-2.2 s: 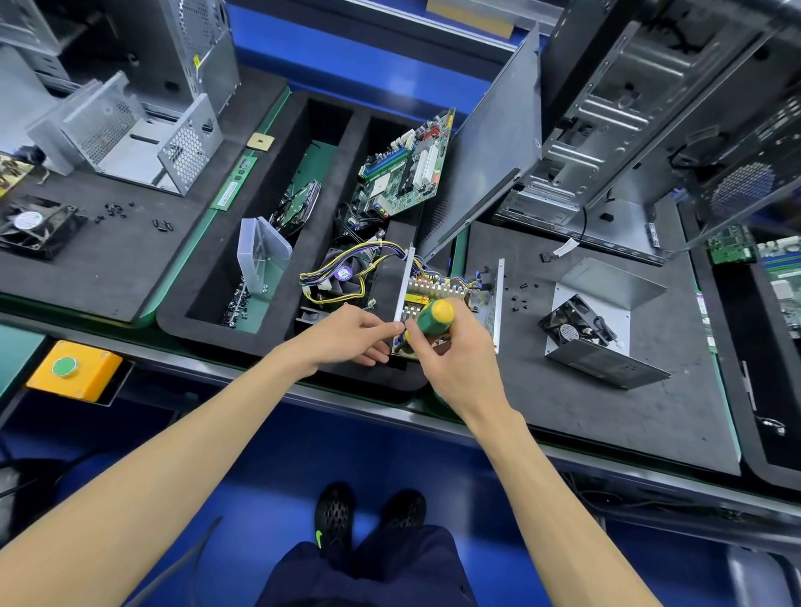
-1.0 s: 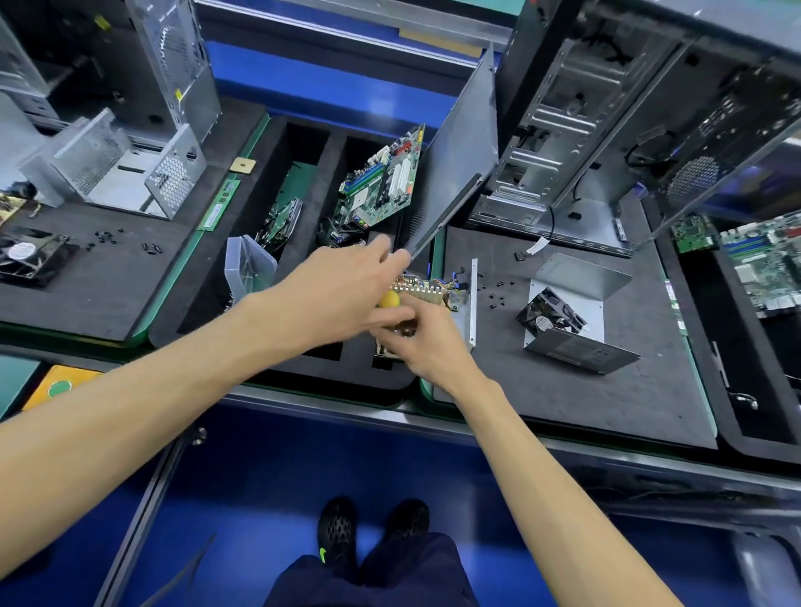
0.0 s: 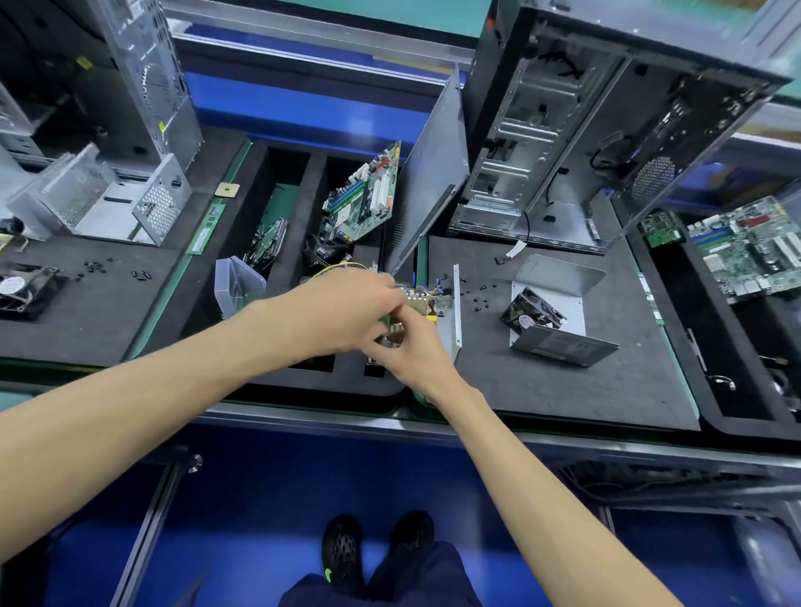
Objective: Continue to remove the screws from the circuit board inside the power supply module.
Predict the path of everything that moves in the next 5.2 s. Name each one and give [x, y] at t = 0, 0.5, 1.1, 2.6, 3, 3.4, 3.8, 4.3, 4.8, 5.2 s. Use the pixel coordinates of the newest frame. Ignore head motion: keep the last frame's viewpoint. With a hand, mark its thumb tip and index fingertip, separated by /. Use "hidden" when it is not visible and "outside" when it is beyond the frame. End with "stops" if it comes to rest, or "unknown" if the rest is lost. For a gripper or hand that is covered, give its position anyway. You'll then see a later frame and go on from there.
green and yellow screwdriver: [387, 322] [390, 310] hidden [398, 316] [405, 320] [401, 322] [395, 324] [397, 325] [400, 332] [401, 339]
left hand: [384, 318]/[384, 309] [409, 307]/[376, 290] [396, 308]/[397, 288] [416, 282]/[375, 282] [370, 269]/[350, 292] [367, 273]/[352, 299] [365, 274]/[354, 300] [364, 275]/[354, 301] [364, 275]/[356, 301] [365, 282]/[356, 303]
right hand: [357, 337]/[371, 326] [359, 337]/[381, 321] [364, 325]/[373, 312] [375, 325]/[380, 313] [386, 325]/[394, 320] [380, 331]/[388, 324] [376, 333]/[383, 322] [378, 334]/[382, 322] [384, 339]/[385, 324] [384, 348]/[387, 334]

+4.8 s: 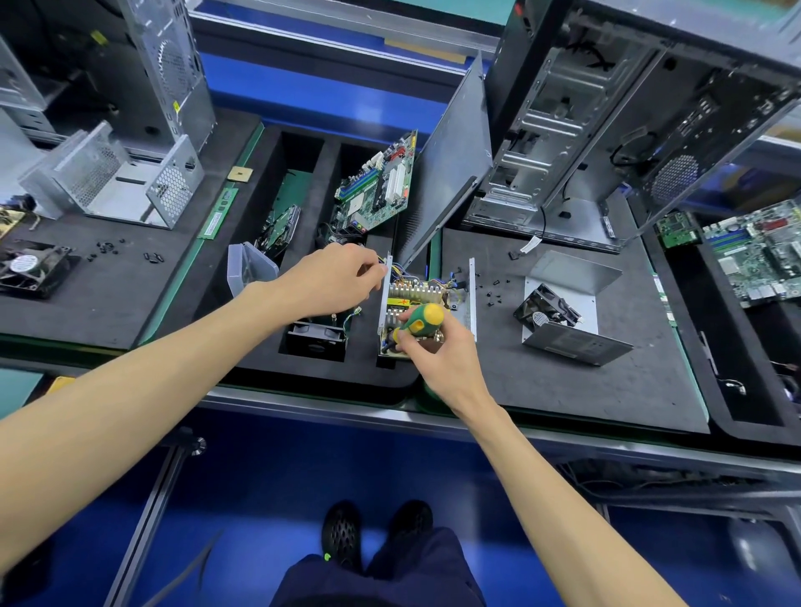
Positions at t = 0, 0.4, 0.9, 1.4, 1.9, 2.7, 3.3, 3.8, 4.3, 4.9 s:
green and yellow screwdriver: [417, 324] [417, 332] [454, 327] [450, 329] [449, 330] [428, 348] [403, 402] [398, 394] [385, 407] [408, 392]
left hand: [383, 265]/[373, 291] [382, 273]/[373, 294] [372, 344]/[369, 339] [380, 349]/[369, 346] [381, 354]/[374, 354] [367, 348]/[381, 326] [363, 340]/[381, 328] stops
right hand: [399, 331]/[402, 316] [399, 340]/[404, 326] [438, 328]/[442, 318] [434, 332]/[436, 321] [431, 333]/[435, 322] [413, 350]/[418, 339] [383, 405]/[384, 395] [375, 391]/[377, 384] [370, 415]/[362, 396] [390, 392]/[386, 383]

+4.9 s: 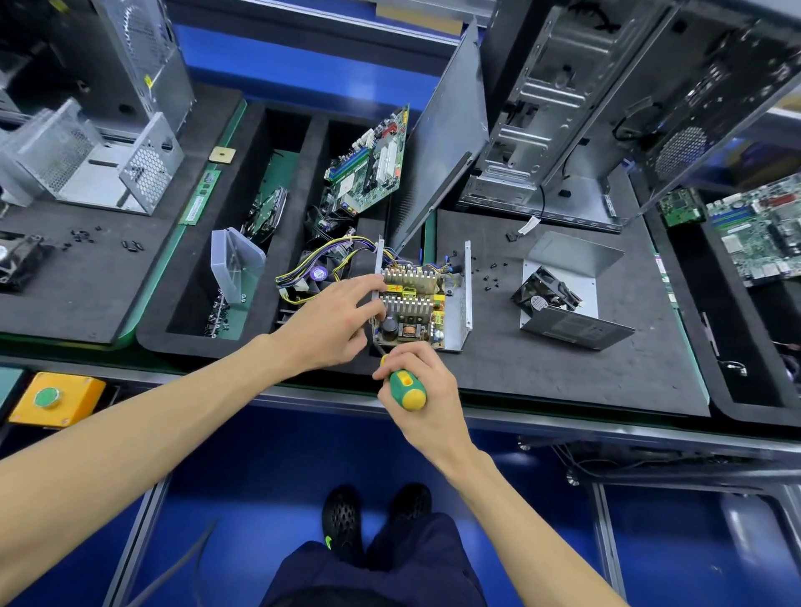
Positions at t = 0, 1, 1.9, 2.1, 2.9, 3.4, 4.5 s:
green and yellow screwdriver: [402, 383] [456, 322] [570, 243] [559, 240] [514, 237] [469, 273] [462, 294]
power supply circuit board with wires: [412, 305] [412, 305] [412, 305] [412, 305] [412, 305] [410, 301] [419, 331]
metal power supply base casing: [423, 300] [423, 300] [423, 300] [423, 300] [423, 300] [418, 298] [428, 327]
small black screw: hidden hidden [482, 240] [508, 253] hidden hidden hidden
left hand: [355, 328]/[373, 318] [372, 317]/[393, 293] [473, 227]/[479, 222] [500, 252]/[502, 254] [415, 237]/[420, 229] [383, 277]/[363, 246] [396, 279]/[386, 282]
right hand: [383, 383]/[379, 374] [436, 315]/[438, 317] [556, 237]/[571, 236] [542, 236]/[557, 234] [493, 205]/[520, 230] [458, 286]/[477, 274] [466, 309]/[469, 270]

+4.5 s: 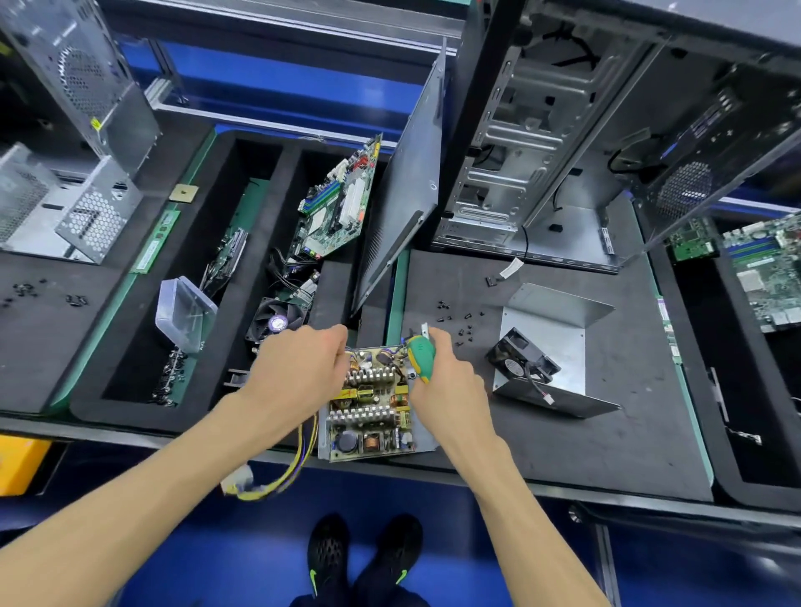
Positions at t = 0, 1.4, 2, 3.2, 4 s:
green and yellow screwdriver: [422, 360] [491, 366] [452, 370] [436, 375] hidden
power supply circuit board with wires: [372, 403] [349, 395] [354, 398] stops
metal power supply base casing: [378, 404] [342, 404] [344, 406] stops
left hand: [343, 348]/[332, 352] [409, 370]/[397, 334] [394, 362]/[384, 344] stops
right hand: [425, 378]/[432, 331] [540, 323]/[487, 352] [477, 347]/[449, 367] [459, 349]/[430, 371] [406, 325]/[416, 336]

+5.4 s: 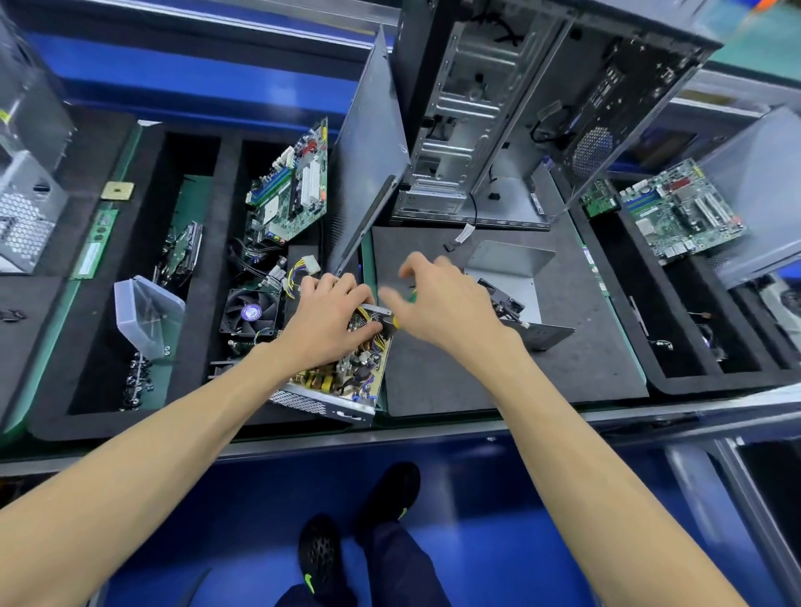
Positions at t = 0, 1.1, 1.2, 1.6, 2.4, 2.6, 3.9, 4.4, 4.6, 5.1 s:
green and yellow screwdriver: [400, 318] [404, 319] [409, 298] [403, 317] [418, 312] [433, 309] [467, 248] [479, 226] [450, 260] [400, 438]
power supply circuit board with wires: [348, 367] [347, 368] [346, 368] [347, 369] [348, 368] [347, 367] [344, 355] [344, 355] [344, 355] [336, 353]
small black screw: hidden hidden hidden hidden hidden [395, 336] [429, 305] hidden hidden hidden
left hand: [381, 323]/[364, 306] [380, 322]/[364, 307] [380, 322]/[364, 306] [380, 324]/[363, 307] [381, 323]/[365, 307] [381, 323]/[365, 307] [414, 292]/[416, 300] [403, 264]/[415, 273] [367, 300]/[372, 300] [333, 302]/[348, 307]
right hand: [392, 285]/[403, 275] [398, 281]/[404, 267] [388, 296]/[392, 263] [398, 286]/[402, 273] [405, 311]/[412, 299] [423, 303]/[431, 294] [459, 242]/[464, 236] [472, 176]/[482, 199] [411, 241]/[432, 255] [357, 398]/[360, 406]

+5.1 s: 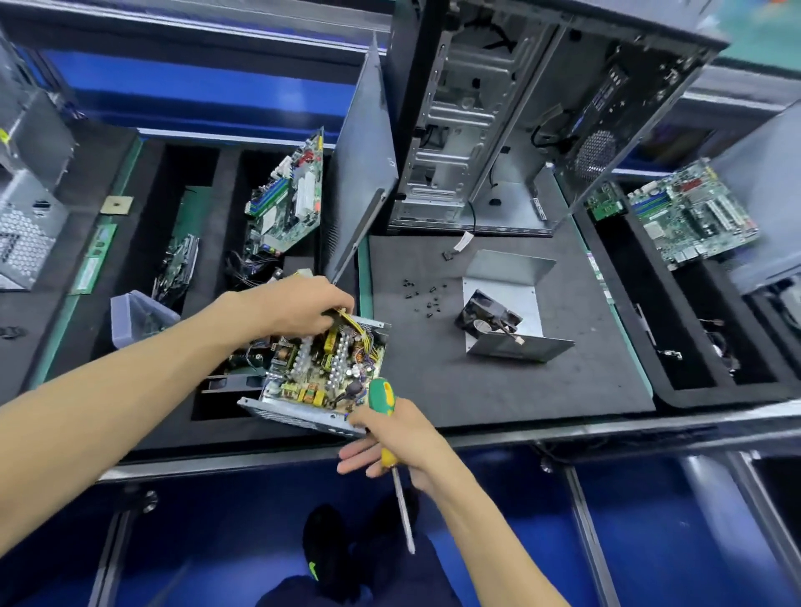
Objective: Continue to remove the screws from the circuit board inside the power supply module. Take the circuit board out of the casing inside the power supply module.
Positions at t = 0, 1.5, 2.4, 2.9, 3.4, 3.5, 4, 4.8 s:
green and yellow screwdriver: [390, 457] [529, 406] [573, 351] [575, 334] [442, 353] [445, 355] [455, 373] [465, 367]
power supply circuit board with wires: [328, 368] [369, 388] [369, 388] [369, 388] [364, 386] [364, 386] [369, 377] [395, 344]
metal power supply base casing: [320, 378] [376, 390] [376, 390] [376, 390] [370, 389] [370, 390] [368, 388] [381, 384]
black power supply fan: [489, 318] [493, 315] [539, 267] [551, 294] stops
U-shaped metal power supply cover: [512, 307] [512, 307] [549, 290] [542, 281] stops
left hand: [326, 316]/[341, 321] [475, 320]/[489, 279] [524, 274]/[527, 262] [508, 276]/[514, 276] [354, 409]/[362, 345] [351, 402]/[361, 352] [366, 384]/[373, 330] [390, 351]/[385, 292]
right hand: [347, 416]/[350, 423] [539, 334]/[524, 359] [566, 297]/[569, 317] [574, 288]/[582, 307] [395, 344]/[411, 334] [400, 348]/[416, 342] [408, 345]/[432, 354] [425, 327]/[431, 321]

